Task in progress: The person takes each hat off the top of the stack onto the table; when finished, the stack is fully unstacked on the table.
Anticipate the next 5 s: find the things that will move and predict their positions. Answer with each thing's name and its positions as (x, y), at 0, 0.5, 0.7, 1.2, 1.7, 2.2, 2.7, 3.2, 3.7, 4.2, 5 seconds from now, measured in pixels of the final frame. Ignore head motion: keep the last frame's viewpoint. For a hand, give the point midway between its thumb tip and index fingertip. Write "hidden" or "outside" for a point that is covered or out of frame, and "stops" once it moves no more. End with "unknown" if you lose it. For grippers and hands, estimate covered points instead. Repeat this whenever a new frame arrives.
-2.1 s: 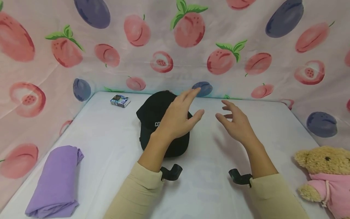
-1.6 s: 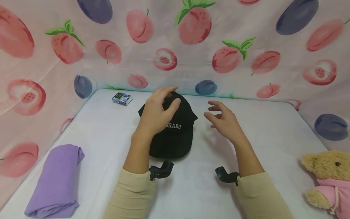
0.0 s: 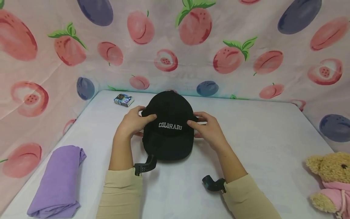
black cap with white COLORADO lettering: (170, 123) (169, 123) (169, 124) (171, 121) (175, 118) (185, 112) (196, 108) (212, 105) (225, 106) (236, 110) (241, 115)
left hand: (152, 112) (152, 112) (152, 112) (153, 111) (157, 106) (164, 101) (174, 95) (188, 95) (200, 98) (209, 102) (217, 108)
right hand: (191, 118) (191, 118) (191, 119) (193, 116) (197, 111) (206, 106) (217, 101) (232, 98) (244, 98) (253, 101) (258, 106)

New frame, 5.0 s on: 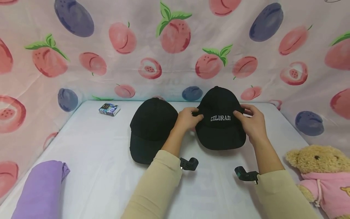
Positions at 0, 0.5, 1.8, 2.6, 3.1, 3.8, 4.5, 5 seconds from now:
black cap with white COLORADO lettering: (220, 117) (226, 118) (235, 122) (234, 122) (235, 122) (239, 118) (248, 117) (253, 115)
left hand: (202, 112) (209, 113) (217, 124) (218, 126) (219, 129) (216, 137) (217, 142) (209, 130)
right hand: (238, 107) (244, 109) (252, 118) (240, 122) (244, 122) (249, 121) (258, 120) (262, 119)

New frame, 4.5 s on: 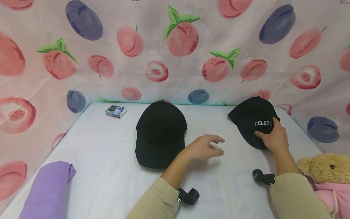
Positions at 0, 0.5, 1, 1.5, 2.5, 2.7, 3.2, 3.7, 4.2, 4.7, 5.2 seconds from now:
black cap with white COLORADO lettering: (256, 121) (262, 119) (266, 119) (270, 118) (275, 117) stops
left hand: (224, 147) (216, 134) (191, 122) (155, 112) (136, 119) (136, 123) (138, 129) (140, 130) stops
right hand: (267, 124) (272, 124) (277, 124) (281, 124) (286, 123) (286, 123) (288, 122) (286, 120) (280, 116) (269, 113) (258, 113)

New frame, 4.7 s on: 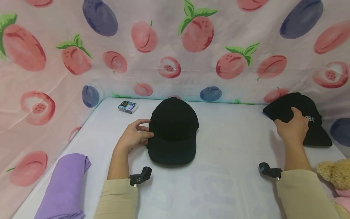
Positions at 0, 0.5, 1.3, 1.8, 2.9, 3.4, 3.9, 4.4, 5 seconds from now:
right hand: (287, 113) (274, 112) (254, 114) (242, 115) (223, 117) (215, 119) (204, 124) (196, 127) (194, 130)

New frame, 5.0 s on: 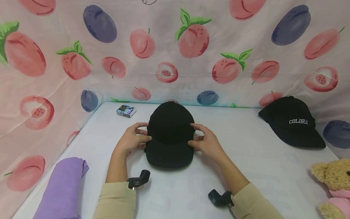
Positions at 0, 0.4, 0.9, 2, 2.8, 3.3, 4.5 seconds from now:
plain black cap: (170, 134) (171, 133) (171, 130) (171, 124) (178, 119) (183, 117) (198, 114)
left hand: (151, 130) (152, 130) (151, 128) (151, 121) (158, 117) (163, 115) (177, 113)
right hand: (191, 133) (190, 133) (191, 130) (192, 125) (199, 119) (205, 116) (221, 111)

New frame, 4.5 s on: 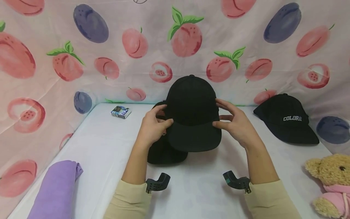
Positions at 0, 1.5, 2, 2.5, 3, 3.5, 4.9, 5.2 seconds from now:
plain black cap: (192, 113) (217, 116) (221, 118) (225, 121) (230, 122) (236, 121) (245, 118) (246, 116)
left hand: (171, 113) (195, 114) (201, 116) (207, 121) (213, 123) (220, 126) (232, 125) (233, 124)
right hand: (215, 110) (238, 113) (242, 114) (244, 118) (248, 120) (253, 121) (263, 117) (264, 117)

